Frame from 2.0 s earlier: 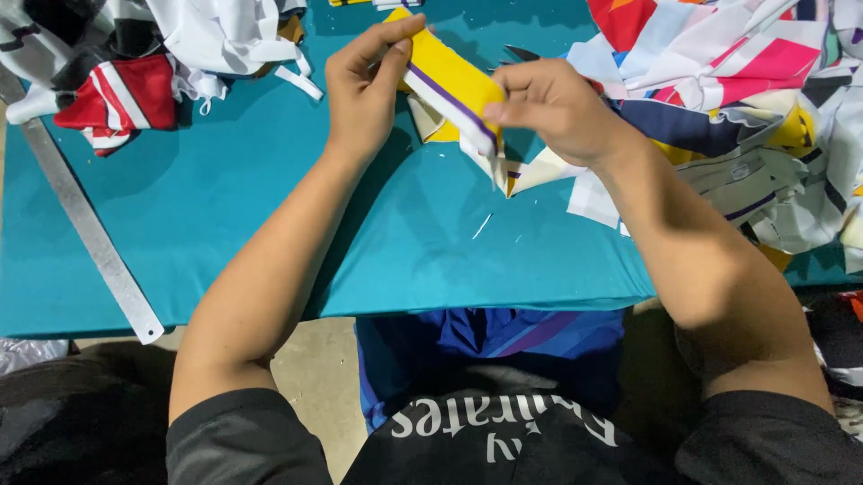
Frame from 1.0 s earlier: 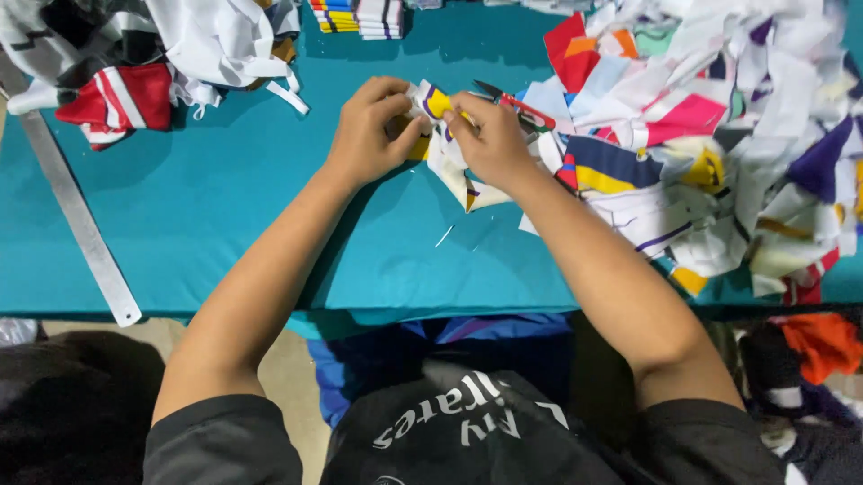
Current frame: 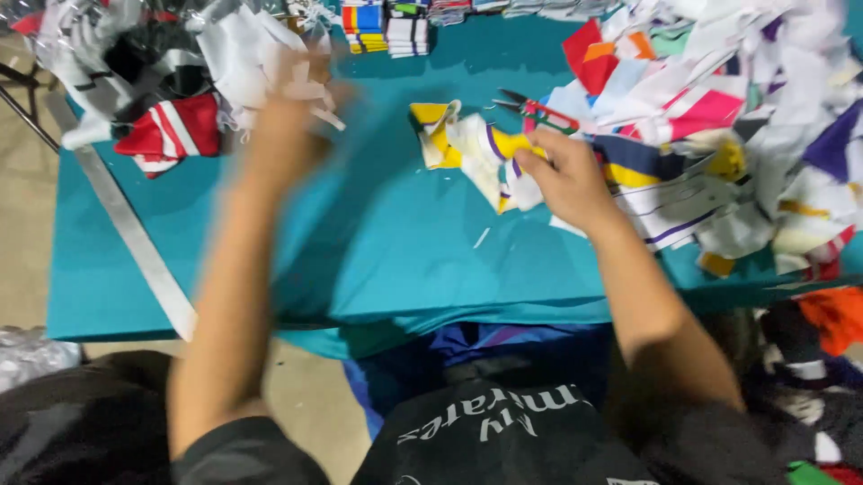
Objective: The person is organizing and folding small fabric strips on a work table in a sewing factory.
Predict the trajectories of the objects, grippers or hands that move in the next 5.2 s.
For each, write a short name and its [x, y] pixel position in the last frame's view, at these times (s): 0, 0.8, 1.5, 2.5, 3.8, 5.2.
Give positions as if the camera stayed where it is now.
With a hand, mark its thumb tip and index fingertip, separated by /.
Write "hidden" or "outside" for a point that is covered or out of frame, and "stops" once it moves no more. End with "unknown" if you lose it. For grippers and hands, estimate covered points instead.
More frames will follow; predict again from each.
yellow and white fabric strip with purple stripe: [480, 155] [493, 161] [493, 161] [514, 177] [508, 145] [465, 157]
left hand: [341, 129]/[334, 105] [525, 307]/[527, 285] [492, 233]/[496, 230] [507, 180]/[515, 170] [470, 144]/[459, 139] [476, 117]/[477, 141]
right hand: [518, 152]/[516, 161] [605, 206]/[618, 154] [589, 196]/[559, 188] [588, 176]/[578, 173] [565, 146]/[553, 147] [513, 119]/[521, 83]

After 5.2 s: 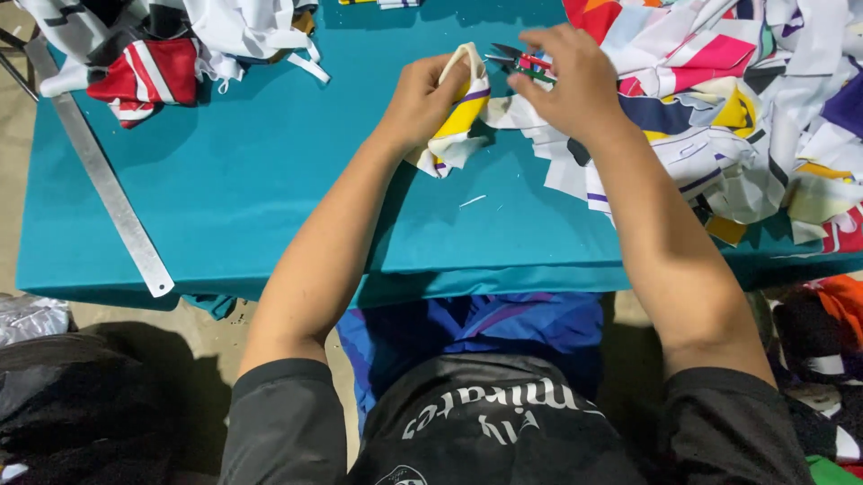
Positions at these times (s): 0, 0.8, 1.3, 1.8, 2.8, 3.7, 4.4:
yellow and white fabric strip with purple stripe: [456, 115] [490, 169] [497, 184] [509, 202] [497, 145] [490, 142] [464, 154]
red and green thread snips: [529, 65] [562, 62] stops
left hand: [466, 62]/[468, 93] [470, 177]/[472, 175] [468, 214]/[467, 221] [470, 219]/[450, 229] [459, 219]/[463, 222] [502, 195]/[519, 201] [477, 173]/[482, 187]
right hand: [510, 76]/[521, 37] [521, 173]/[511, 140] [557, 175]/[555, 170] [579, 175]/[567, 174] [484, 189]/[461, 180] [533, 145]/[522, 139] [514, 187]/[512, 157]

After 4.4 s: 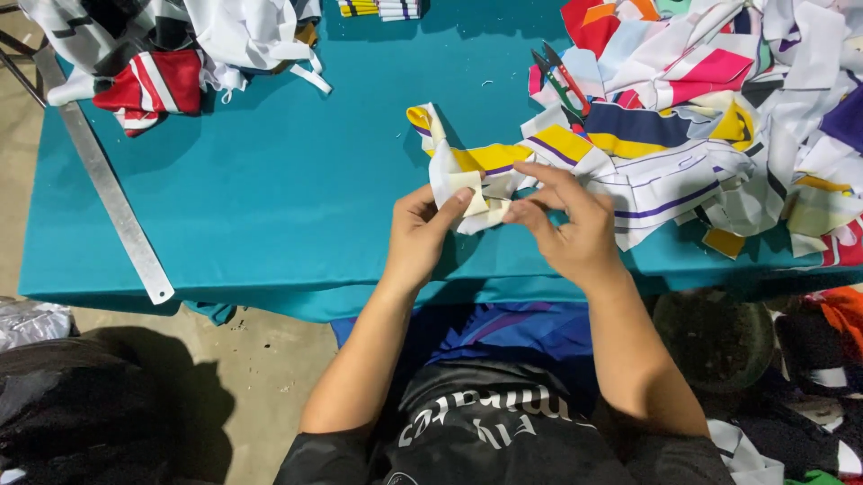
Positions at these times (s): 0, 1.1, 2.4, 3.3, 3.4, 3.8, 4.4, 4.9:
yellow and white fabric strip with purple stripe: [465, 164] [424, 193] [456, 113] [469, 186] [465, 182] [454, 155] [454, 143] [466, 150]
left hand: [478, 183]/[483, 196] [341, 150]/[349, 131] [244, 130]/[229, 101] [516, 225]/[509, 183] [474, 198]/[486, 173] [455, 94]/[480, 80] [462, 77]/[436, 15] [464, 69]/[469, 75]
right hand: [514, 197]/[513, 168] [519, 239]/[527, 248] [723, 111]/[706, 83] [515, 198]/[505, 172] [523, 191]/[513, 164] [526, 96]/[527, 107] [502, 73]/[500, 86] [511, 73]/[513, 60]

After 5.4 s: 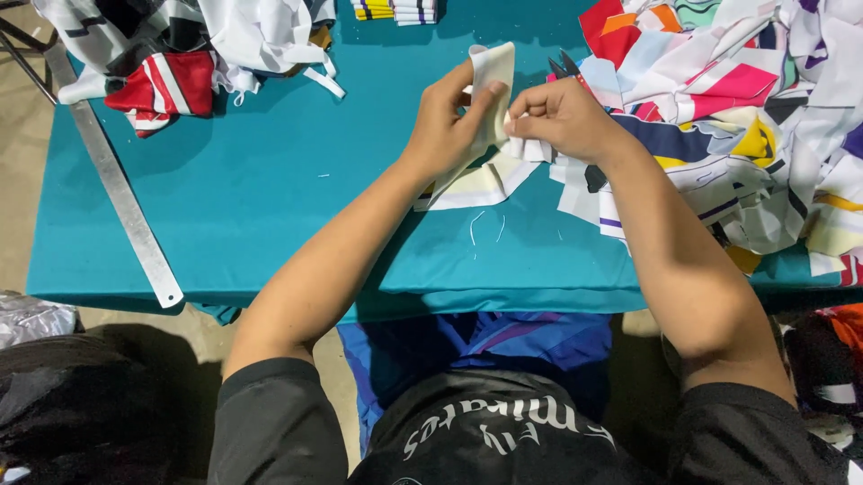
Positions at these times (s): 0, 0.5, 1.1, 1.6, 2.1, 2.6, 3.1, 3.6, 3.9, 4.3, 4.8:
yellow and white fabric strip with purple stripe: [481, 162] [475, 140] [466, 139] [474, 160] [479, 164] stops
left hand: [497, 85]/[504, 66] [456, 67]/[448, 20] [353, 34]/[377, 8] [474, 124]/[476, 115] [510, 124]/[495, 116] [504, 116]/[502, 111] [482, 103]/[496, 97] [504, 122]/[505, 123] [497, 111]/[494, 115] [491, 93]/[487, 93] [505, 107]/[499, 107]
right hand: [503, 127]/[504, 132] [502, 133]/[505, 137] [564, 58]/[575, 40] [507, 111]/[516, 97] [506, 111]/[510, 89] [506, 116]/[509, 90] [521, 103]/[519, 91] [512, 114]/[512, 105] [502, 122]/[508, 99] [506, 99]/[509, 104] [508, 107]/[508, 85]

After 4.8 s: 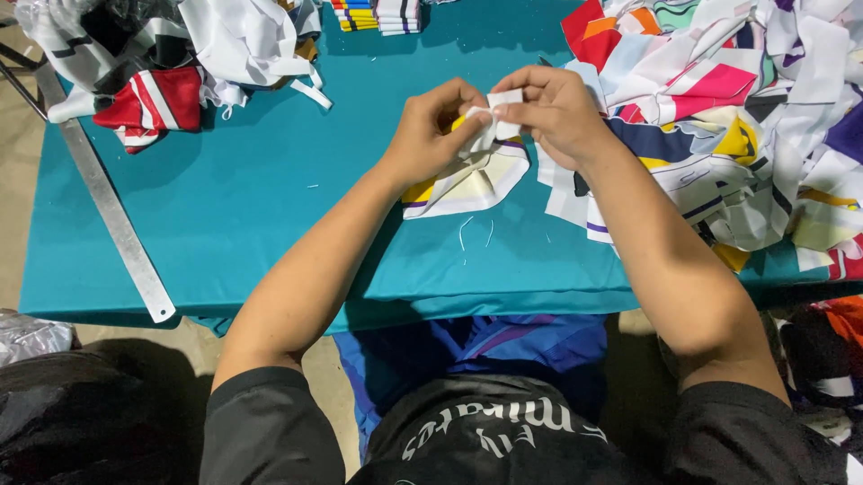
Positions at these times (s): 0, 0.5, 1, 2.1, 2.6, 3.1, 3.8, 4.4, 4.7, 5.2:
yellow and white fabric strip with purple stripe: [472, 168] [472, 167] [471, 165] [469, 60] [512, 66] [501, 51] [512, 48] [494, 64] [495, 69] [452, 71]
left hand: [490, 114]/[485, 114] [495, 113]/[464, 121] [485, 105]/[461, 128] [353, 68]/[363, 84] [372, 101]/[360, 91] [359, 78]/[346, 63] [345, 88]/[335, 82] [340, 67]/[340, 62] [341, 59]/[339, 57] [338, 50]/[339, 48]
right hand: [495, 114]/[494, 92] [497, 109]/[490, 102] [486, 116]/[490, 105] [651, 23]/[652, 14] [711, 30]/[702, 23] [692, 10]/outside [721, 16]/[711, 18] [704, 13]/[696, 3] [693, 12]/outside [580, 45]/[580, 39]

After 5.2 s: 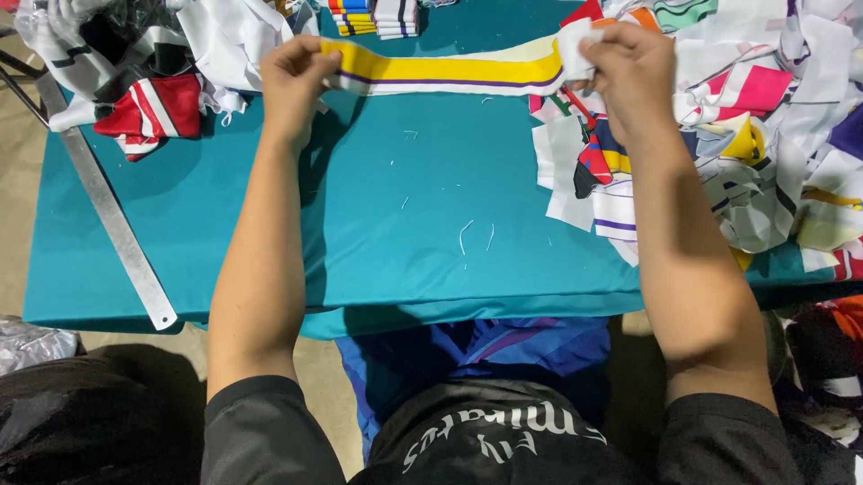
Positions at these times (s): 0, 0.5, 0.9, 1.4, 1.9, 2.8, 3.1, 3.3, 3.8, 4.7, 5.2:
yellow and white fabric strip with purple stripe: [452, 73] [448, 66] [438, 40] [448, 37] [446, 67] [429, 69] [432, 63] [435, 74] [437, 51] [443, 84] [409, 95]
left hand: [337, 53]/[338, 51] [283, 36]/[289, 41] [255, 30]/[264, 36] [256, 28]/[266, 30] [278, 31]/[286, 28] [254, 31]/[265, 31] [254, 30]/[263, 28] [265, 32]/[277, 33] [248, 29]/[262, 36] [347, 51]/[350, 55] [404, 76]/[398, 85]
right hand: [581, 44]/[581, 38] [604, 28]/[614, 12] [630, 26]/[636, 21] [634, 29]/[627, 22] [614, 38]/[612, 22] [581, 59]/[601, 31] [582, 54]/[595, 52] [581, 59]/[593, 46] [612, 50]/[626, 23] [548, 53]/[558, 31] [414, 97]/[423, 82]

